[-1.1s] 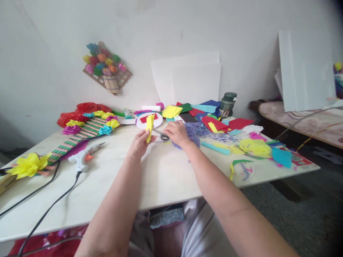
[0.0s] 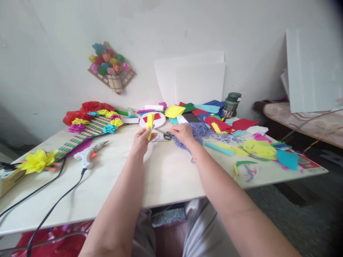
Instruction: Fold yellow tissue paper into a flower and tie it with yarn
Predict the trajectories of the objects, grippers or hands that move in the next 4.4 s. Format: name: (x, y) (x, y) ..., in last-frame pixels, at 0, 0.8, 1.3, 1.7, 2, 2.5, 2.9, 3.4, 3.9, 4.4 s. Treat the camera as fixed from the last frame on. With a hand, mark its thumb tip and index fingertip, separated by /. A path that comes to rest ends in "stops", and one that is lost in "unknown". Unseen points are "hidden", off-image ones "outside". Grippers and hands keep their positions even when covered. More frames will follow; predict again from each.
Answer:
folded yellow tissue paper: (150, 126) (150, 127) (147, 127) (158, 131) (156, 129) (158, 132) (153, 128) (132, 124) (135, 125) (145, 128)
purple yarn strand: (160, 136) (162, 133) (161, 135) (164, 136) (161, 140) (164, 136) (161, 140) (155, 139) (165, 141) (166, 140)
tangled purple yarn bundle: (195, 134) (195, 134) (195, 134) (195, 134) (195, 134) (195, 134) (195, 134) (195, 134) (202, 133) (201, 136)
left hand: (151, 129)/(153, 128) (150, 129)/(150, 130) (149, 130)/(149, 130) (158, 133)/(160, 132) (156, 132)/(157, 130) (157, 134)/(160, 133) (152, 131)/(154, 130) (133, 128)/(135, 123) (135, 128)/(137, 124) (145, 131)/(147, 129)
right hand: (170, 130)/(170, 131) (174, 126)/(174, 129) (178, 124)/(179, 127) (167, 130)/(167, 135) (162, 136)/(160, 138) (165, 130)/(164, 133) (160, 137)/(159, 141) (166, 136)/(162, 130) (184, 140)/(181, 139) (183, 125)/(181, 122)

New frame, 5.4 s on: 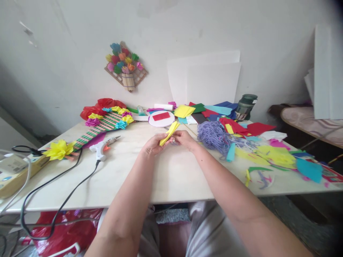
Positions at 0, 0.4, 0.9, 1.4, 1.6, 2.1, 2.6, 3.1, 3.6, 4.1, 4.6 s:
folded yellow tissue paper: (170, 133) (169, 133) (168, 133) (168, 134) (168, 134) (169, 138) (176, 144) (178, 147) (176, 138) (170, 132) (169, 131)
left hand: (168, 135)/(170, 134) (167, 135)/(169, 134) (166, 135)/(168, 135) (167, 135)/(168, 136) (168, 136)/(168, 137) (171, 139)/(169, 142) (175, 146)/(174, 148) (178, 149)/(176, 151) (175, 141)/(175, 143) (172, 135)/(171, 135) (170, 133)/(170, 135)
right hand: (170, 137)/(170, 138) (173, 134)/(172, 135) (173, 135)/(176, 137) (173, 133)/(175, 136) (173, 134)/(176, 138) (174, 135)/(175, 136) (176, 136)/(177, 137) (178, 138)/(179, 140) (179, 137)/(180, 137) (175, 135)/(173, 134) (173, 135)/(173, 137)

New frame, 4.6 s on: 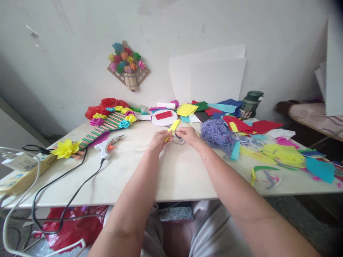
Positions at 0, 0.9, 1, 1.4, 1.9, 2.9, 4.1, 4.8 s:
folded yellow tissue paper: (172, 130) (171, 130) (171, 130) (171, 131) (173, 134) (180, 145) (162, 126) (172, 129)
purple yarn strand: (178, 138) (177, 140) (177, 140) (177, 140) (177, 140) (179, 142) (187, 143) (184, 142)
left hand: (173, 132)/(172, 133) (172, 132)/(171, 133) (173, 132)/(171, 133) (171, 132)/(171, 134) (172, 136)/(171, 139) (179, 147)/(179, 148) (164, 127)/(163, 127) (171, 131)/(171, 130)

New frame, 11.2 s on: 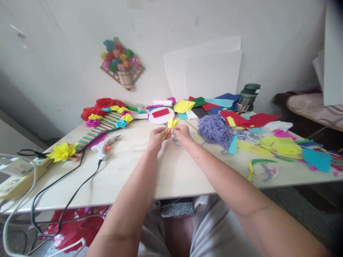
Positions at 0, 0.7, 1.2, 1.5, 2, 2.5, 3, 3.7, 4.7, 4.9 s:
folded yellow tissue paper: (170, 128) (170, 127) (168, 128) (167, 128) (169, 133) (181, 140) (174, 129) (170, 133) (168, 132) (165, 129)
purple yarn strand: (176, 139) (176, 140) (174, 140) (175, 140) (178, 137) (185, 136) (188, 131) (181, 132) (179, 137) (177, 143)
left hand: (171, 130)/(170, 129) (171, 129)/(171, 129) (168, 130)/(167, 129) (167, 131)/(166, 130) (166, 135)/(168, 135) (180, 142)/(181, 142) (171, 132)/(173, 128) (166, 135)/(168, 132) (164, 134)/(167, 131) (161, 132)/(164, 128)
right hand: (171, 129)/(171, 132) (170, 129)/(171, 131) (173, 130)/(172, 130) (174, 128)/(173, 129) (171, 125)/(170, 127) (179, 127)/(177, 128) (175, 131)/(176, 132) (195, 110)/(190, 113) (189, 120)/(189, 123) (187, 125)/(186, 123)

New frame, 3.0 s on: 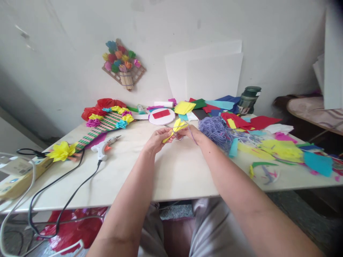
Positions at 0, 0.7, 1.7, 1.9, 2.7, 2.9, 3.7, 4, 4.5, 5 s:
folded yellow tissue paper: (175, 131) (170, 134) (169, 133) (165, 130) (168, 130) (167, 130) (170, 131) (172, 132) (172, 136) (172, 139)
purple yarn strand: (189, 133) (182, 133) (180, 138) (178, 145) stops
left hand: (172, 133)/(173, 130) (166, 136)/(169, 133) (164, 135)/(167, 132) (162, 133)/(165, 129) (166, 133)/(168, 129) (165, 132)/(167, 128) (171, 131)/(171, 130) (171, 133)/(172, 132) (172, 137)/(172, 138) (172, 139)/(173, 136)
right hand: (175, 132)/(177, 133) (196, 112)/(191, 115) (189, 121)/(190, 125) (188, 127)/(187, 125) (170, 131)/(169, 134) (169, 130)/(168, 134) (172, 131)/(171, 134) (174, 133)/(173, 135) (175, 137)/(176, 140) (175, 138)/(175, 141)

